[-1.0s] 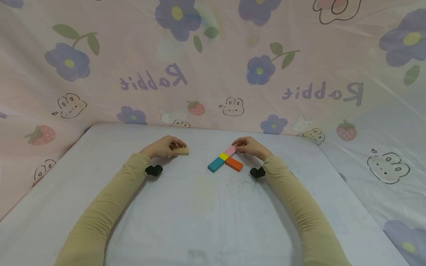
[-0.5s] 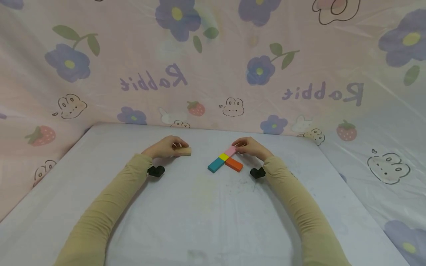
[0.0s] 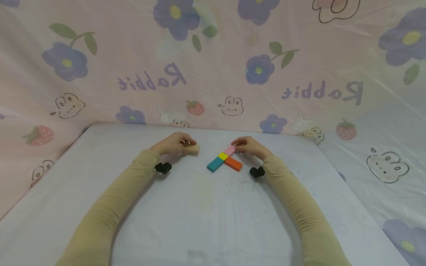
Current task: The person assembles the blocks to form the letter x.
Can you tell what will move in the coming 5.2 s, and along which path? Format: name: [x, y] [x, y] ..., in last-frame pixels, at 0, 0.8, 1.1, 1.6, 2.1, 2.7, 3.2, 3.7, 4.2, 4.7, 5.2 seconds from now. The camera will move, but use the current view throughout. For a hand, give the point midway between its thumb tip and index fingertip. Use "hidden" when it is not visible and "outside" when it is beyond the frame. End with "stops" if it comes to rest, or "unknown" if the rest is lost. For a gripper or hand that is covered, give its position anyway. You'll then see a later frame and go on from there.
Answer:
natural wood rectangular block: [192, 149] [206, 149] [210, 151] [211, 152] stops
left hand: [193, 148] [207, 150] [211, 151] [212, 151] [214, 152] [216, 151] [214, 148] [212, 147] stops
right hand: [235, 147] [235, 147] [235, 147] [235, 147] [235, 147] [235, 147] [235, 147] [235, 147] [237, 147] [242, 158] [241, 165]

